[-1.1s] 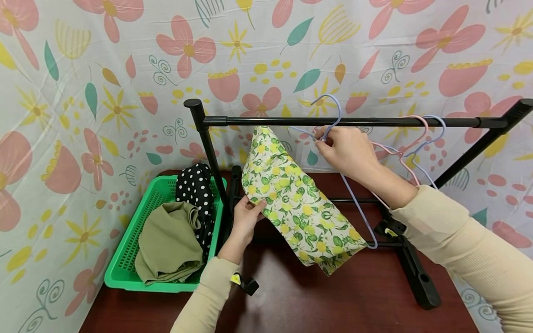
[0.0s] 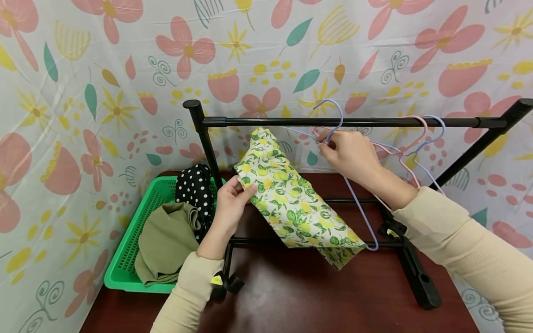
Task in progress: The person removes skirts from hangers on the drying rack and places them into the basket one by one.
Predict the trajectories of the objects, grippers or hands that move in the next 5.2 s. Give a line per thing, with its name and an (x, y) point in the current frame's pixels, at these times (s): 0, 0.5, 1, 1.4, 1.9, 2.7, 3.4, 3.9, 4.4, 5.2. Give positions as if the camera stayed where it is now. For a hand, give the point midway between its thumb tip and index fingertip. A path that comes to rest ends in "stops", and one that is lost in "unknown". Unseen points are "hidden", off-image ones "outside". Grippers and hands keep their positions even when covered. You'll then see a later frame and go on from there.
lemon-print skirt: (293, 200) (287, 196) (277, 189) (272, 187) (270, 186) (269, 184) (253, 186) (213, 189) (176, 203) (140, 210)
blue wire hanger: (329, 167) (330, 168) (331, 168) (332, 169) (333, 168) (335, 168) (340, 168) (344, 169) (354, 170) (367, 174)
left hand: (264, 182) (254, 178) (236, 176) (226, 176) (216, 176) (205, 169) (192, 156) (163, 154) (124, 163) (78, 171)
right hand: (328, 146) (337, 151) (339, 150) (341, 150) (341, 150) (343, 149) (347, 149) (347, 147) (354, 143) (367, 146)

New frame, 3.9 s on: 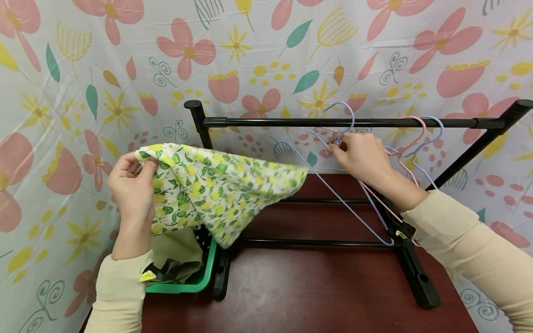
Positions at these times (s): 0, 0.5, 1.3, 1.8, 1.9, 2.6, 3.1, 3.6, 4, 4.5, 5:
lemon-print skirt: (212, 190) (176, 203) (140, 210) (129, 217) (128, 217) (148, 220) (161, 226) (176, 230) (179, 228) (179, 230) hidden
blue wire hanger: (343, 170) (353, 172) (366, 176) (369, 176) (369, 176) (370, 177) (369, 179) (367, 181) (368, 181) (366, 181) hidden
left hand: (163, 155) (125, 164) (78, 171) (54, 177) (53, 178) (85, 178) (122, 192) (159, 218) (175, 226) (183, 228) unknown
right hand: (346, 149) (353, 144) (367, 148) (375, 151) (375, 152) (374, 152) (375, 155) (370, 155) (372, 156) (373, 159) unknown

